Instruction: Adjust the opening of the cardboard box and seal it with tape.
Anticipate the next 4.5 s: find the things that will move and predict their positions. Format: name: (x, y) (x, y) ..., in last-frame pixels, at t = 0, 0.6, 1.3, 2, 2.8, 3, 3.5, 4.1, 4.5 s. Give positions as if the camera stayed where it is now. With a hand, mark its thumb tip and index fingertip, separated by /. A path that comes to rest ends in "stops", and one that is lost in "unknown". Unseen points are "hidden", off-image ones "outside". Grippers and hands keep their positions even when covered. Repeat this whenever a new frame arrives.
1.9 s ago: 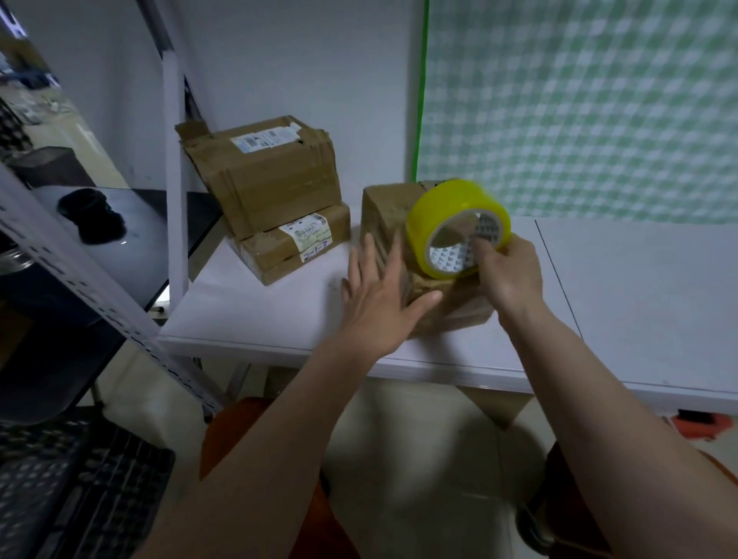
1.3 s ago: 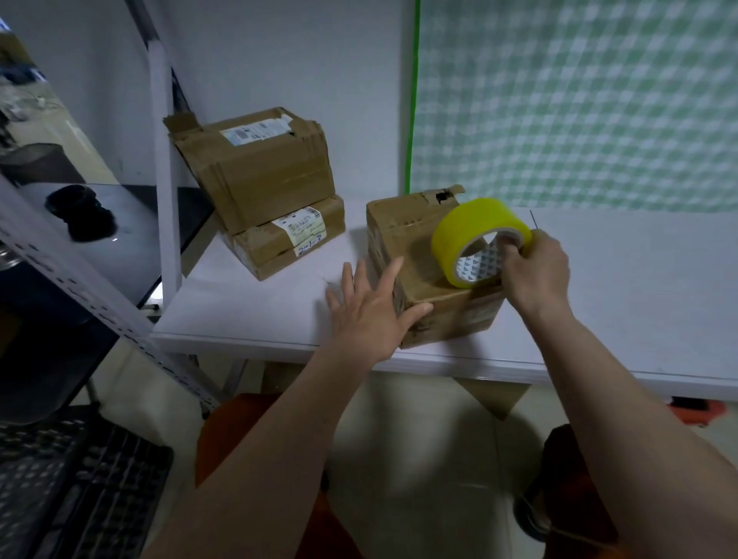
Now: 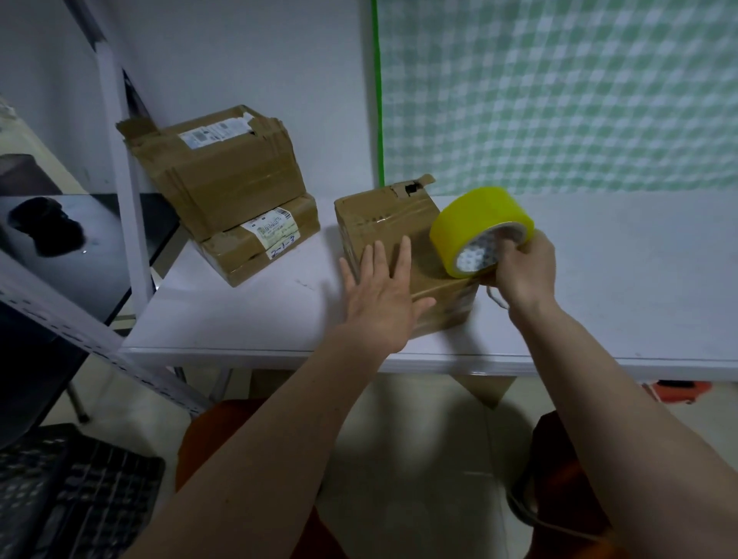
small taped cardboard box with a torn corner: (406, 256) (406, 248) (402, 247) (388, 234) (401, 218) (400, 219) (408, 224) (419, 221) (428, 222)
yellow tape roll: (481, 232) (505, 233) (517, 256) (459, 284) (450, 289) (446, 285) (394, 303) (404, 315) (400, 321)
small white box cutter: (497, 296) hidden hidden (507, 293) (505, 261) (504, 259) (438, 268) (399, 269) (426, 268)
left hand: (433, 288)/(404, 231) (460, 290)/(424, 218) (451, 288)/(421, 228) (392, 276)/(409, 221) (459, 274)/(447, 292) (469, 270)/(448, 282) (379, 273)/(367, 263) (402, 294)/(382, 267) (397, 292)/(386, 265)
right hand: (507, 235)/(502, 240) (501, 248)/(501, 246) (515, 266)/(518, 259) (524, 287)/(512, 276) (497, 275)/(500, 275) (490, 269)/(491, 258) (434, 269)/(426, 268) (398, 271)/(399, 266) (433, 262)/(427, 256)

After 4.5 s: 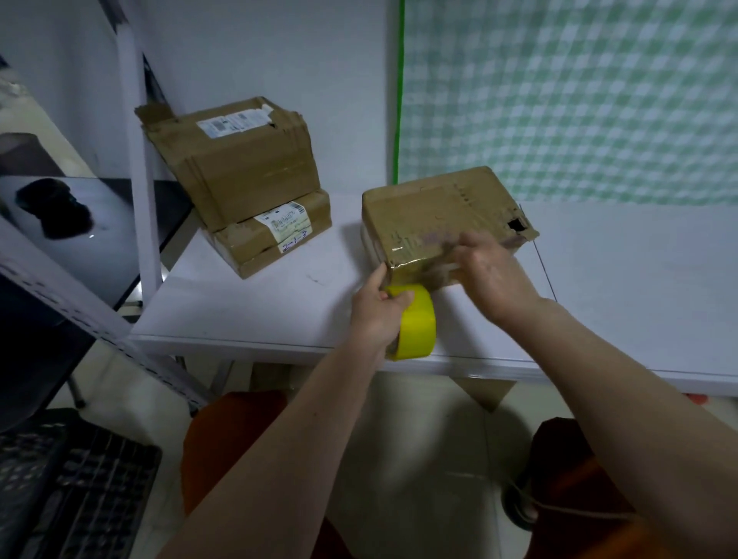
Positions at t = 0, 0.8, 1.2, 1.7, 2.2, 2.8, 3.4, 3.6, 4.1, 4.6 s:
small taped cardboard box with a torn corner: (444, 225) (444, 233) (444, 233) (444, 233) (442, 228) (411, 238) (413, 244) (410, 248) (419, 255) (443, 266)
yellow tape roll: (411, 322) (401, 328) (372, 303) (310, 291) (303, 295) stops
small white box cutter: (444, 270) (464, 305) (465, 291) (465, 294) (546, 295) hidden hidden hidden (579, 302) (579, 302)
left hand: (412, 292)/(401, 265) (404, 305)/(374, 291) (373, 313)/(360, 267) (335, 310)/(327, 265) (479, 259)/(484, 208) (395, 267)/(429, 248) (410, 273)/(435, 241) (456, 293)/(465, 261) (452, 303)/(444, 285) (436, 318)/(435, 305)
right hand: (449, 265)/(443, 258) (458, 299)/(471, 293) (457, 291)/(456, 279) (470, 304)/(466, 282) (558, 303)/(554, 292) (536, 262)/(511, 218) (494, 265)/(471, 249) (482, 277)/(471, 274) (467, 297)/(470, 291) (444, 308)/(439, 287)

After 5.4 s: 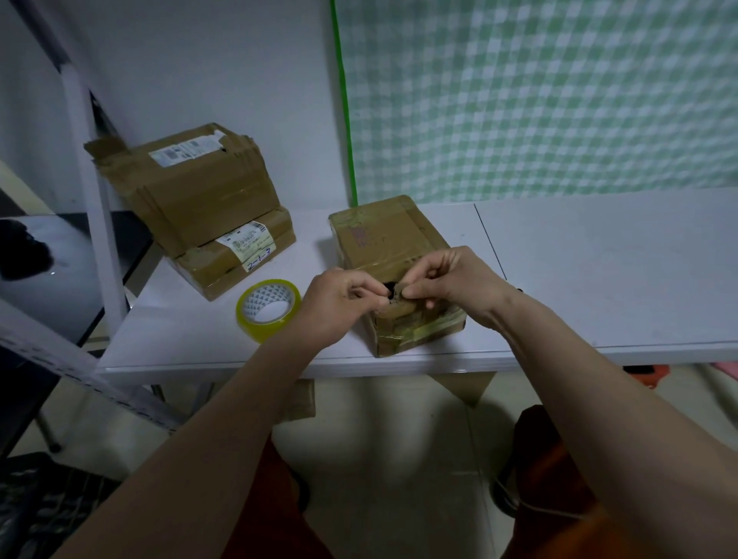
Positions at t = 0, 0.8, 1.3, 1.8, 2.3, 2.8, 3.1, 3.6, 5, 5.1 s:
left hand: (388, 302)/(389, 292) (389, 315)/(387, 311) (390, 318)/(386, 311) (393, 316)/(386, 310) (387, 314)/(380, 312) (384, 312)/(377, 313) (377, 311)/(378, 310) (378, 335)/(357, 345) (375, 301)/(373, 295) (375, 302)/(374, 295)
right hand: (405, 297)/(406, 290) (384, 301)/(403, 281) (399, 279)/(406, 287) (396, 290)/(408, 288) (390, 277)/(388, 271) (380, 284)/(375, 283) (374, 291)/(367, 282) (404, 255)/(398, 261) (394, 286)/(394, 286) (393, 288)/(393, 284)

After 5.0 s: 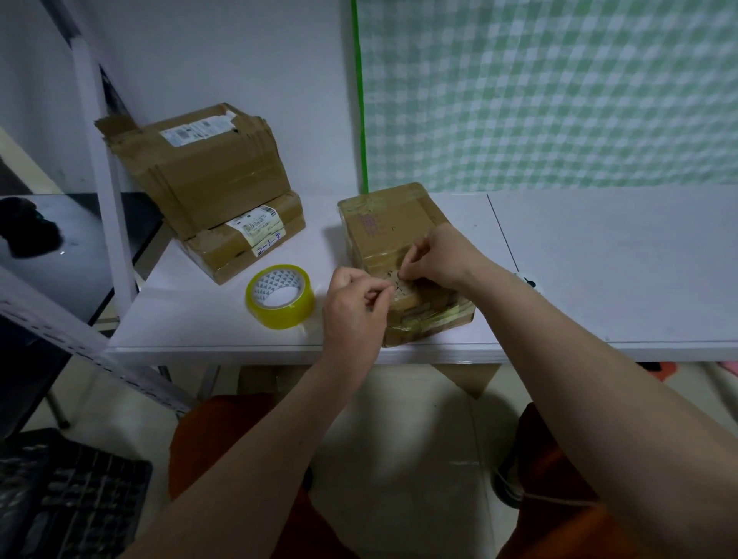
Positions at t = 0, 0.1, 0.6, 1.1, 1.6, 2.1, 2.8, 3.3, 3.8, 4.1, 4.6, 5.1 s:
small taped cardboard box with a torn corner: (404, 263) (403, 263) (404, 262) (404, 260) (404, 259) (405, 259) (405, 259) (403, 260) (420, 256) stops
yellow tape roll: (280, 296) (280, 296) (280, 296) (280, 296) (280, 296) (280, 296) (280, 296) (280, 296) (280, 296) (280, 294) (296, 291) (316, 278)
left hand: (387, 288)/(386, 282) (387, 289)/(386, 282) (387, 290)/(385, 278) (393, 307)/(391, 277) (410, 315)/(400, 279) (412, 335)/(408, 279) (399, 338)/(391, 284) (382, 327)/(378, 271) (267, 339)/(244, 296) (277, 320)/(278, 301) (286, 337)/(277, 316) (316, 322)/(307, 302)
right hand: (407, 273)/(407, 274) (406, 276)/(406, 272) (412, 272)/(413, 271) (414, 278)/(413, 279) (419, 276)/(423, 279) (429, 265)/(430, 271) (409, 276)/(403, 273) (398, 265)/(399, 271) (326, 298)/(319, 275) (325, 309)/(327, 285) (310, 243)/(304, 266) (318, 239)/(301, 254)

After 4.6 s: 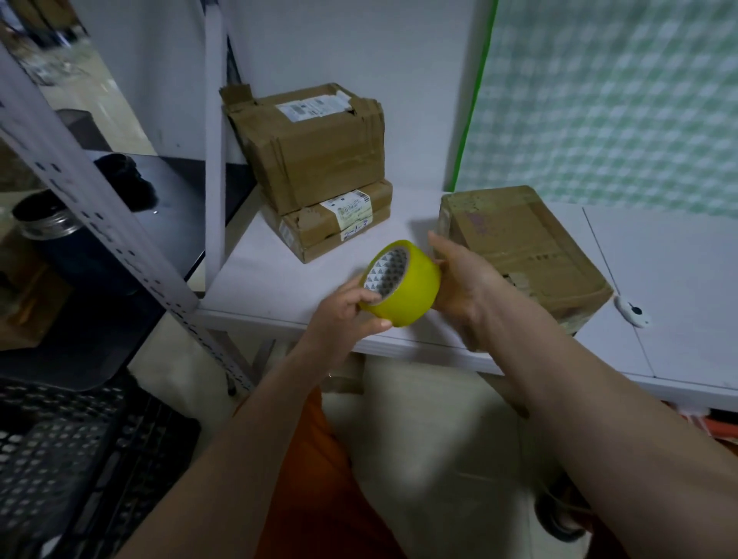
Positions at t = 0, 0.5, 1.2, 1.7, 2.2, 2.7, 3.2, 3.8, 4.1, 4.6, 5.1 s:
yellow tape roll: (400, 282) (432, 273) (463, 262) (495, 251) (507, 248) (505, 247) (518, 244) (515, 247) (518, 250) (521, 247) (521, 244)
left hand: (387, 328)/(381, 305) (426, 317)/(415, 295) (481, 291)/(476, 246) (523, 281)/(513, 234) (535, 287)/(529, 232) (528, 284)/(516, 231) (546, 289)/(542, 229) (543, 282)/(537, 230) (541, 281)/(535, 233) (552, 286)/(543, 228) (550, 277)/(550, 228)
right hand: (422, 235)/(405, 257) (448, 232)/(418, 245) (483, 235)/(447, 262) (531, 242)/(489, 254) (539, 232)/(501, 245) (537, 251)/(503, 247) (554, 255)/(513, 256) (546, 246)/(511, 243) (542, 248)/(522, 252) (551, 252)/(539, 255) (551, 243)/(523, 241)

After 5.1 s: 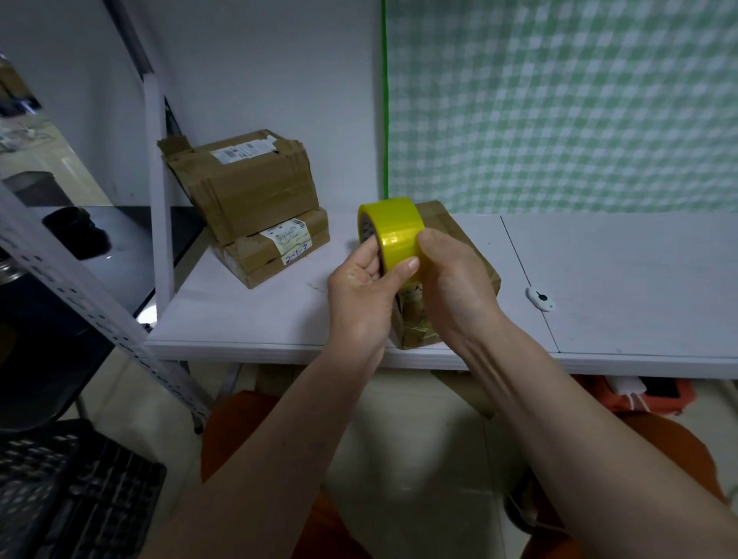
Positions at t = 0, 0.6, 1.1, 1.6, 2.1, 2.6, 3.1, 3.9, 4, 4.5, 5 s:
yellow tape roll: (392, 242) (392, 239) (383, 244) (381, 246) (379, 249) (379, 249) (388, 258) (395, 269) (394, 272) (389, 269) (392, 288)
left hand: (416, 266)/(406, 226) (417, 269)/(404, 227) (409, 265)/(397, 229) (412, 272)/(395, 233) (407, 272)/(394, 234) (413, 275)/(399, 232) (417, 277)/(405, 238) (414, 273)/(412, 249) (416, 274)/(411, 249) (410, 283)/(408, 249) (402, 259)/(371, 214)
right hand: (415, 239)/(390, 239) (411, 247)/(391, 240) (417, 245)/(414, 221) (418, 248)/(416, 252) (417, 253)/(418, 255) (418, 252)/(418, 256) (423, 251)/(428, 256) (425, 256)/(423, 259) (426, 254)/(427, 258) (420, 251)/(410, 247) (409, 240)/(400, 239)

